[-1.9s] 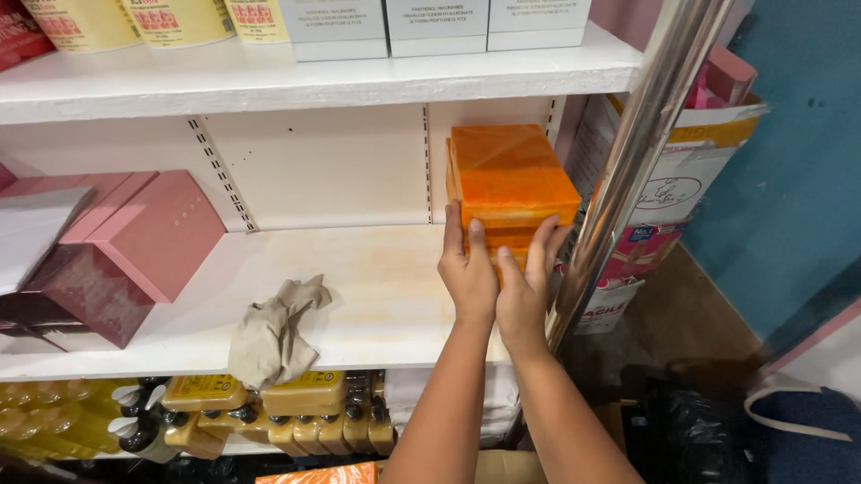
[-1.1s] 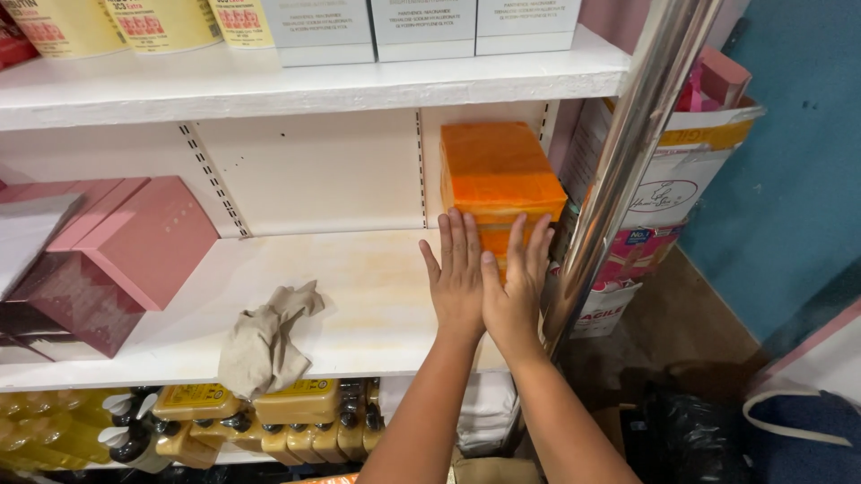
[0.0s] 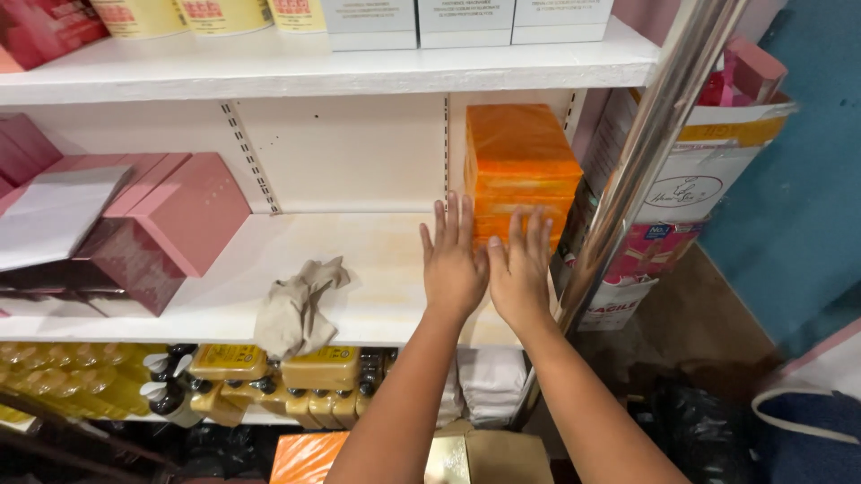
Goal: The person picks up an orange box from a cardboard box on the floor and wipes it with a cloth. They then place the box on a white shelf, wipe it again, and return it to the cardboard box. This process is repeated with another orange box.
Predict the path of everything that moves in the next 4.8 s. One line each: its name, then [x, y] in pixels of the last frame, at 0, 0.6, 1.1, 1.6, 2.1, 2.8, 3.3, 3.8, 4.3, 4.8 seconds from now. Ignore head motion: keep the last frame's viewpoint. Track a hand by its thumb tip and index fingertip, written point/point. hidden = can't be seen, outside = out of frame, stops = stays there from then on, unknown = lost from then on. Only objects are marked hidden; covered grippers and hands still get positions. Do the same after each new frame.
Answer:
orange wrapped box: [307, 461] [307, 461] [307, 461] [307, 461] [307, 461] [358, 470] [361, 445] [355, 460] [219, 379] [204, 309]
left hand: [483, 246]/[469, 197] [448, 332]/[417, 279] [407, 430]/[367, 362] outside/[331, 464] outside outside/[252, 464] outside/[274, 442] outside/[267, 434] [114, 428]/[106, 351] [127, 332]/[122, 284]
right hand: [494, 242]/[518, 210] [457, 350]/[472, 299] [415, 456]/[428, 385] outside outside outside outside/[352, 474] outside/[341, 476] [149, 428]/[177, 384] [153, 336]/[167, 301]

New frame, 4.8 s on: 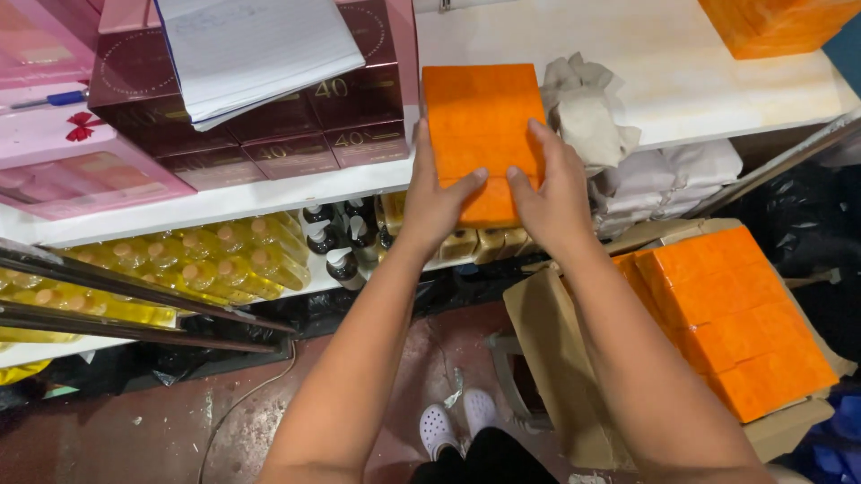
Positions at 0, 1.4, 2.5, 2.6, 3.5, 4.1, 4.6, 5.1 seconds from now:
orange wrapped box: [486, 142] [487, 102] [487, 110] [502, 104] [490, 106] [497, 99] [502, 96] [511, 96]
beige cloth: [587, 114] [579, 95] [538, 81] [513, 80] [532, 77] [510, 156] [529, 153] [525, 131]
left hand: [482, 171]/[423, 115] [483, 125]/[462, 74] [459, 97]/[433, 69] [448, 93]/[433, 72] [462, 111]/[446, 79] [440, 97]/[443, 81] [448, 99]/[449, 89] [472, 108]/[447, 73]
right hand: [514, 171]/[537, 123] [543, 106]/[551, 72] [489, 81]/[492, 45] [460, 95]/[455, 58] [511, 72]/[537, 55] [446, 168]/[454, 116] [460, 156]/[476, 112] [515, 171]/[509, 137]

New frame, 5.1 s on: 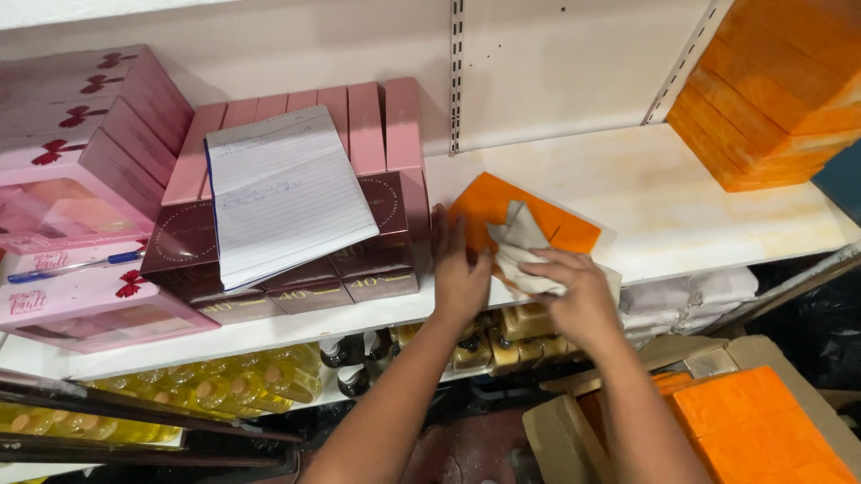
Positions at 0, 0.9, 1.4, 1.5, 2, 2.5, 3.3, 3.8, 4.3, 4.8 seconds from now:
orange wrapped box: [519, 234] [554, 243] [549, 242] [535, 244] [552, 244] [544, 246] [544, 240] [543, 243] [538, 234] [586, 235]
beige cloth: [535, 255] [568, 253] [584, 232] [594, 230] [549, 255] [585, 248] [553, 255] [607, 251] [607, 269] [642, 262]
left hand: [485, 244]/[462, 213] [490, 265]/[490, 239] [507, 280]/[500, 252] [522, 297]/[507, 262] [527, 319]/[528, 251] [522, 322]/[532, 249] [511, 311]/[517, 255] [525, 304]/[529, 251] [573, 284]/[573, 243] [561, 225]/[544, 191]
right hand: [528, 300]/[520, 270] [526, 274]/[536, 248] [585, 271]/[573, 249] [602, 257]/[593, 235] [571, 287]/[557, 267] [589, 271]/[579, 251] [544, 282]/[537, 263] [627, 268]/[623, 251] [631, 267]/[629, 247] [662, 240]/[675, 223]

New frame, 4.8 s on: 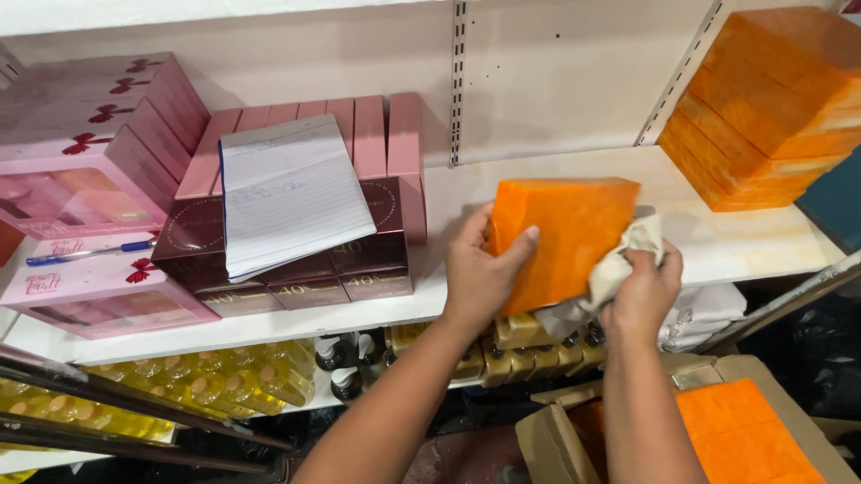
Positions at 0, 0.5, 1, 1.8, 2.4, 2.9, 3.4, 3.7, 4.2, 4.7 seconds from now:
orange wrapped box: [561, 242] [519, 255] [528, 258] [527, 254] [519, 253] [506, 256] [501, 254] [521, 251] [506, 251] [520, 249]
beige cloth: [616, 272] [592, 274] [519, 279] [489, 254] [476, 251] [559, 252] [529, 230] [530, 260] [541, 228] [489, 245]
left hand: [533, 229]/[520, 198] [471, 235]/[458, 214] [451, 240]/[443, 221] [438, 234]/[446, 227] [442, 237]/[445, 222] [446, 234]/[436, 215] [447, 235]/[436, 217] [441, 231]/[439, 216] [458, 238]/[439, 215] [464, 241]/[440, 215]
right hand: [635, 250]/[647, 235] [598, 256]/[602, 242] [462, 283]/[453, 255] [480, 286]/[467, 263] [474, 294]/[455, 264] [507, 229]/[519, 224] [533, 251]/[513, 237] [489, 257]/[471, 235] [556, 266]/[536, 243] [508, 287]/[489, 269]

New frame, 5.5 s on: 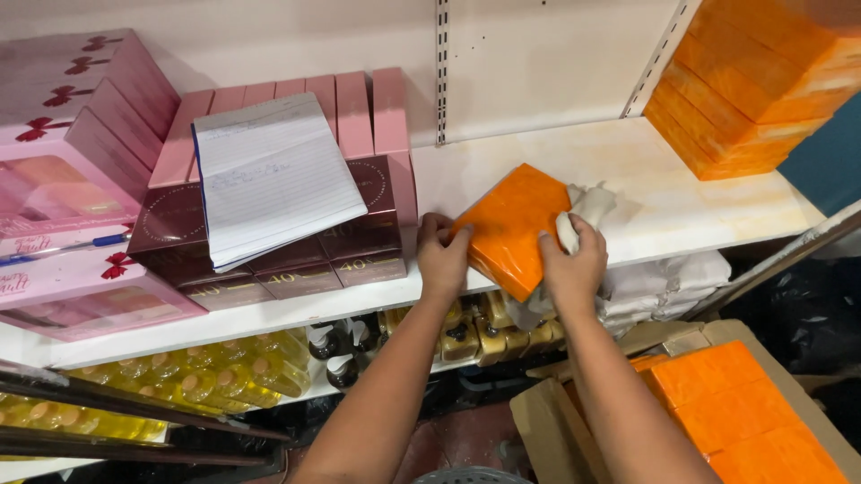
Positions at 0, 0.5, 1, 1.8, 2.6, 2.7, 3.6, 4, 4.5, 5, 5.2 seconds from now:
orange wrapped box: [518, 230] [512, 243] [502, 218] [532, 225] [540, 244] [533, 252] [709, 350] outside outside outside outside
beige cloth: [576, 229] [559, 213] [583, 196] stops
left hand: [469, 227]/[454, 222] [491, 237]/[492, 241] [477, 228]/[480, 222] [508, 245]/[497, 220] [510, 274]/[469, 228] [503, 285]/[464, 229] [685, 413]/[596, 295] outside outside outside outside
right hand: [544, 236]/[571, 216] [548, 213]/[548, 204] [587, 178]/[591, 143] [581, 248]/[578, 215] [603, 268]/[601, 231] [602, 279]/[602, 243] [811, 410]/[801, 332] outside outside outside outside

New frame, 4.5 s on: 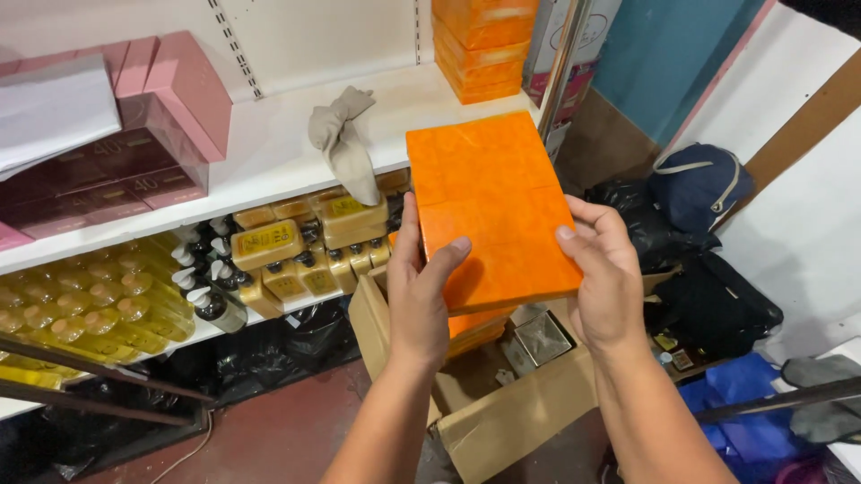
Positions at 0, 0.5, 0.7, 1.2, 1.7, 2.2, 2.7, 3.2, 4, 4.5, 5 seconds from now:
orange wrapped box: [492, 212] [524, 170] [524, 148] [610, 117] [637, 72] [559, 21] outside outside outside outside outside
left hand: [459, 242]/[430, 185] [495, 192]/[461, 139] [495, 174]/[457, 124] [587, 145]/[536, 105] [598, 110]/[550, 81] [521, 50]/[480, 27] [514, 2]/outside outside outside [527, 51]/[519, 21] [521, 38]/[515, 3]
right hand: [566, 228]/[558, 203] [586, 195]/[584, 166] [584, 173]/[584, 146] [672, 136]/[665, 109] [698, 123]/[699, 70] [585, 113]/[616, 51] [531, 87]/[564, 23] [523, 60]/outside [521, 54]/outside [527, 42]/[543, 8] [512, 29]/outside

